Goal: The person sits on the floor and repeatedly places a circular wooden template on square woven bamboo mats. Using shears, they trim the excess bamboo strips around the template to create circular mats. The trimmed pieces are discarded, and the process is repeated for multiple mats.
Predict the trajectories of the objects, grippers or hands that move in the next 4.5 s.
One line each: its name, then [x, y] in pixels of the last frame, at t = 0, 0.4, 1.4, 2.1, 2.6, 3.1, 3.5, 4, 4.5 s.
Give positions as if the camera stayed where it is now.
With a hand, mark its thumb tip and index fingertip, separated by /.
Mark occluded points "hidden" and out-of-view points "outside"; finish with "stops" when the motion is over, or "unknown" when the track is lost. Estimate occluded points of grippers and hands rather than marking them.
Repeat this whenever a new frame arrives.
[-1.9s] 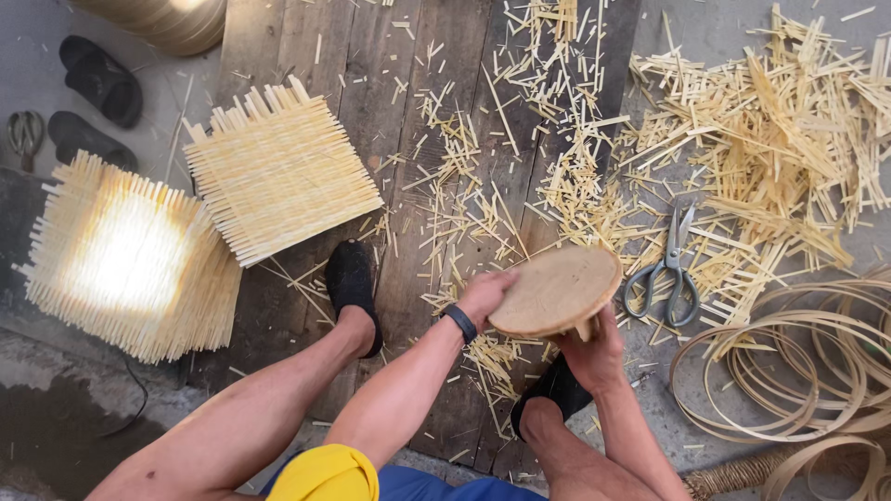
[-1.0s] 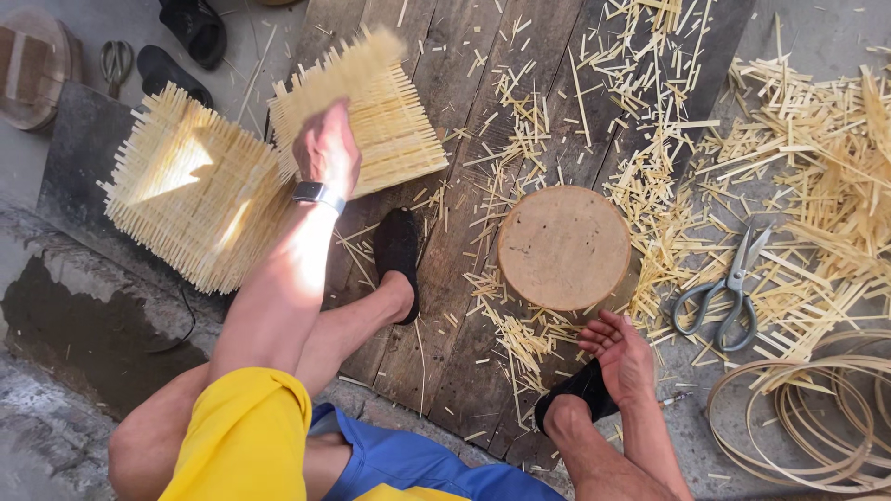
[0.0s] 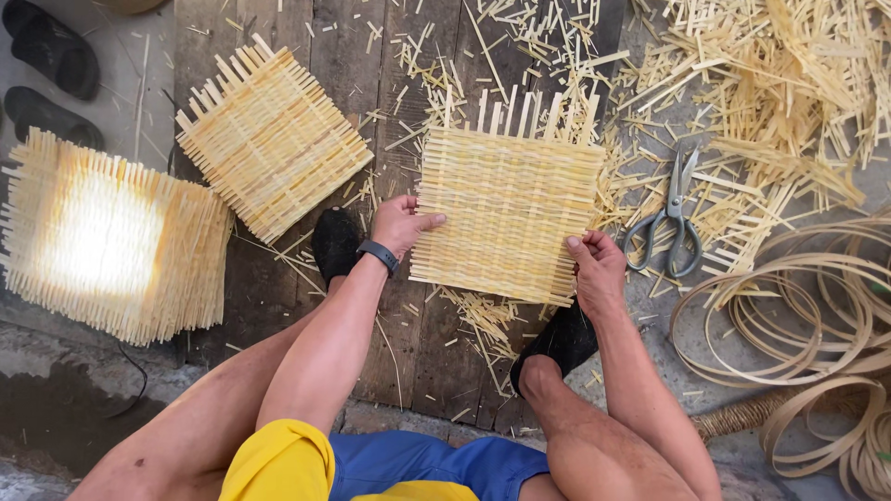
thin bamboo hoop: hidden hidden [785, 314] outside [606, 261] [543, 235] [529, 206] [519, 224] [511, 200]
left hand: [442, 218]/[433, 205] [431, 218]/[420, 204] [379, 211]/[347, 195] [465, 206]/[453, 182] [509, 179]/[539, 196] [448, 171]/[468, 193] [548, 252]/[530, 241] [435, 174]/[439, 198] [446, 182]/[442, 170]
right hand: [572, 238]/[577, 235] [638, 262]/[644, 258] [715, 338]/[722, 338] outside [784, 219]/[724, 250] [670, 175]/[642, 209] [611, 184]/[581, 207] [633, 184]/[609, 215] [578, 208]/[587, 201]

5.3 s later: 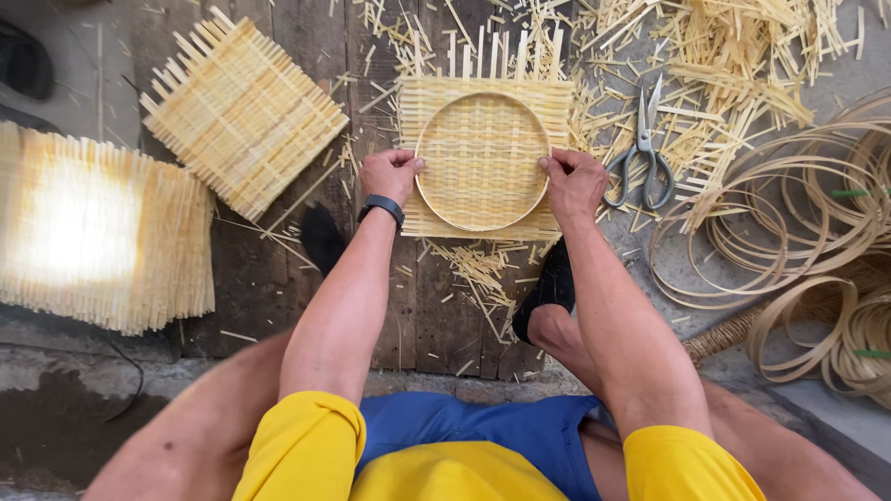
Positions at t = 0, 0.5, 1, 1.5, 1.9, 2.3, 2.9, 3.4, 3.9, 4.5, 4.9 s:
woven bamboo mat: [483, 156] [483, 156] [483, 156] [483, 143] [492, 134] [479, 148] [482, 170] [478, 169] [477, 182] [526, 131] [490, 178]
thin bamboo hoop: [482, 161] [484, 165] [481, 169] [486, 161] [484, 154] [481, 158] [483, 177] [479, 178] [478, 188] [524, 127] [478, 180]
left hand: [419, 162]/[411, 156] [421, 167]/[412, 159] [418, 173]/[410, 169] [479, 100]/[474, 86] [476, 95]/[477, 91] [474, 87]/[467, 105] [478, 100]/[465, 122] [426, 140]/[420, 141] [427, 141]/[430, 150] [501, 141]/[501, 114] [445, 235]/[463, 204]
right hand: [544, 160]/[555, 151] [546, 162]/[557, 153] [544, 161]/[552, 154] [437, 233]/[437, 174] [454, 207]/[449, 161] [496, 92]/[496, 96] [502, 91]/[507, 116] [429, 116]/[453, 123] [436, 122]/[463, 132] [719, 203]/[729, 202] [615, 207]/[641, 193]

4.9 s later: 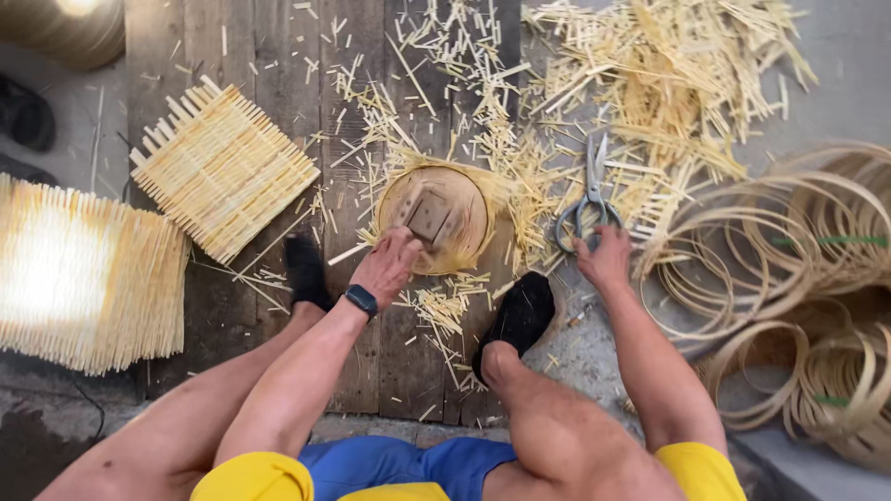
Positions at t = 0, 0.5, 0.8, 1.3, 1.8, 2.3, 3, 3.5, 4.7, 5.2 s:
round wooden template: [434, 217] [433, 222] [436, 224] [437, 226] [438, 220] [457, 222] [463, 223] [473, 225] [462, 231] [461, 232]
woven bamboo mat: [440, 217] [437, 222] [439, 224] [438, 226] [441, 220] [459, 222] [463, 225] [473, 227] [462, 234] [461, 235]
thin bamboo hoop: [434, 217] [432, 222] [435, 225] [435, 226] [438, 220] [457, 222] [463, 223] [473, 225] [462, 231] [461, 232]
large metal shears: [593, 198] [592, 210] [578, 222] [522, 219] [544, 238] [532, 245] [562, 233] [542, 198] [536, 227] [533, 218]
left hand: [404, 267]/[420, 240] [465, 236]/[412, 179] [465, 242]/[428, 182] [462, 249]/[433, 183] [473, 238]/[415, 182] [490, 237]/[429, 191] [498, 245]/[440, 190] [501, 251]/[447, 196] [485, 262]/[452, 191] [477, 269]/[465, 190]
right hand: [575, 241]/[600, 227] [582, 255]/[609, 240] [564, 255]/[569, 245] [497, 243]/[506, 243] [527, 258]/[546, 274] [534, 271]/[555, 270] [553, 252]/[569, 264] [510, 232]/[538, 228] [541, 253]/[569, 229] [548, 233]/[568, 225]

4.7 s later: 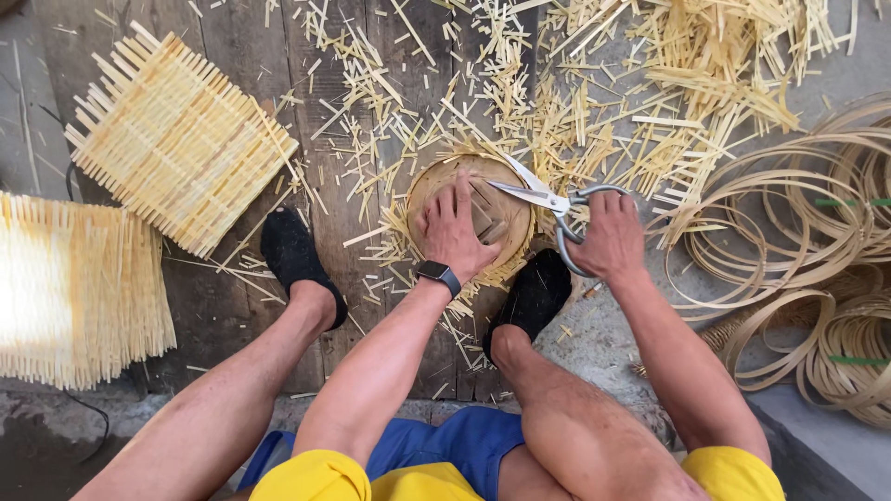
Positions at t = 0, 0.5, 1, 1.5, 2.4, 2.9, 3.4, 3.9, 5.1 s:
large metal shears: [557, 203] [552, 190] [562, 205] [539, 184] [545, 180] [547, 178] [555, 175] [539, 174] [545, 179]
left hand: [499, 244]/[459, 166] [490, 253]/[474, 165] [478, 255]/[480, 171] [494, 240]/[469, 169] [481, 257]/[491, 176] [503, 246]/[480, 176] [480, 257]/[488, 183] [489, 242]/[444, 170] [488, 255]/[470, 175]
right hand: [561, 228]/[593, 200] [568, 204]/[592, 194] [567, 228]/[572, 219] [566, 198]/[581, 188] [582, 193]/[587, 184] [584, 188]/[591, 181] [582, 187]/[597, 188] [553, 200]/[580, 174] [571, 189]/[584, 179]

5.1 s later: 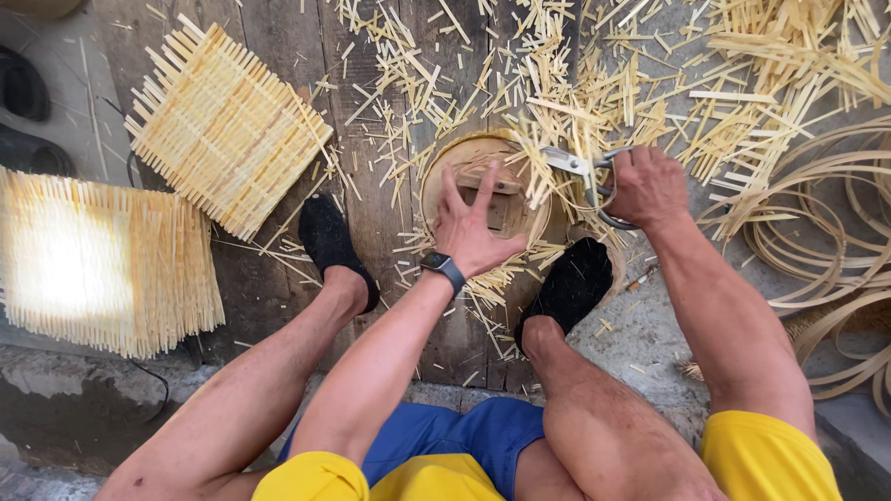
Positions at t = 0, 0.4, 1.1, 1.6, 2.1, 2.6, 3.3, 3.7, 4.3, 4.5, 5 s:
round wooden template: [486, 196] [488, 201] [493, 205] [491, 205] [491, 212] [493, 216] [491, 225] [493, 224] [495, 223] [498, 222] [492, 174]
woven bamboo mat: [486, 196] [488, 200] [493, 205] [491, 204] [491, 212] [493, 215] [493, 224] [494, 223] [496, 222] [498, 222] [492, 174]
thin bamboo hoop: [486, 196] [488, 201] [493, 205] [491, 204] [491, 212] [493, 215] [493, 224] [494, 223] [496, 222] [498, 222] [492, 174]
large metal shears: [581, 167] [574, 168] [583, 168] [579, 167] [585, 178] [623, 144] [645, 131] stops
left hand: [517, 246]/[498, 162] [505, 245]/[512, 172] [481, 257]/[530, 204] [530, 245]/[518, 175] [509, 257]/[528, 203] [521, 246]/[532, 207] [495, 172]/[493, 158] [494, 167]/[490, 157] [440, 207]/[432, 199] [440, 203]/[432, 196] [465, 228]/[471, 224]
right hand: [611, 177]/[625, 167] [606, 179]/[623, 173] [606, 192]/[628, 169] [603, 186]/[626, 166] [608, 186]/[630, 179] [629, 174]/[654, 170] [545, 203]/[554, 197] [544, 196]/[553, 198] [544, 217]/[564, 220] [546, 212]/[563, 213] [530, 212]/[527, 216]

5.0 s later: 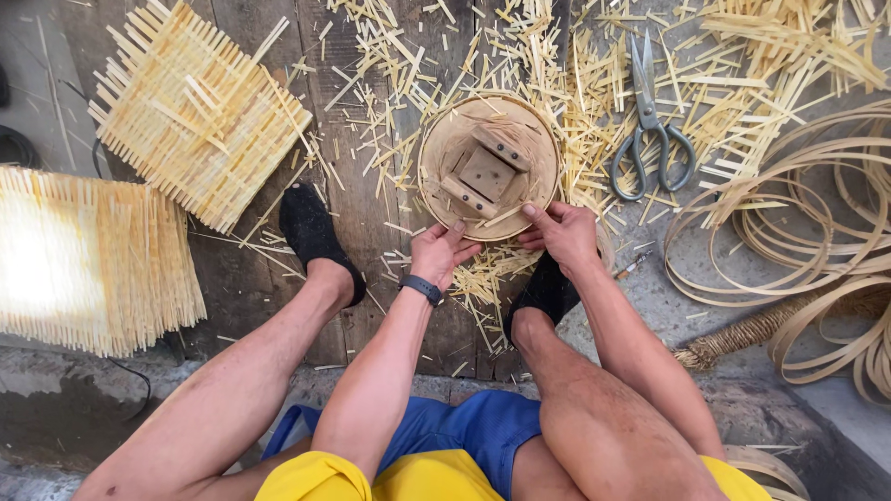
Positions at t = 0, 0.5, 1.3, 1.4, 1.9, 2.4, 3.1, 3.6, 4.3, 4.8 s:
round wooden template: [489, 166] [488, 160] [524, 197] [535, 199] [614, 211] [527, 199] [456, 180] [456, 180] [456, 180] hidden
woven bamboo mat: [489, 166] [476, 156] [484, 169] [464, 161] [454, 147] hidden hidden hidden hidden hidden
woven bamboo mat: [200, 116] [200, 116] [200, 116] [200, 116] [200, 116] [200, 116] [200, 116] [200, 116] [112, 51] [469, 171]
thin bamboo hoop: [489, 166] [479, 157] [484, 169] [464, 161] [454, 147] hidden hidden hidden hidden hidden
bunch of bamboo offcuts: [200, 106] [200, 106] [200, 106] [200, 106] [200, 106] [200, 106] [193, 109] outside hidden hidden
left hand: [461, 221]/[466, 217] [448, 215]/[436, 185] [464, 139]/[473, 135] [413, 101]/[424, 143] [393, 144]/[404, 150] [473, 171]/[488, 187] [229, 162]/[179, 115] [362, 77]/[340, 16] [90, 74]/[90, 64] [442, 274]/[459, 252]
right hand: [527, 204]/[524, 209] [511, 228]/[586, 156] [504, 242]/[555, 167] [531, 247]/[575, 172] [610, 256]/[655, 196] [573, 219]/[554, 185] [531, 225]/[517, 225] [533, 224]/[519, 223] [536, 229]/[523, 227] [533, 194]/[534, 179]

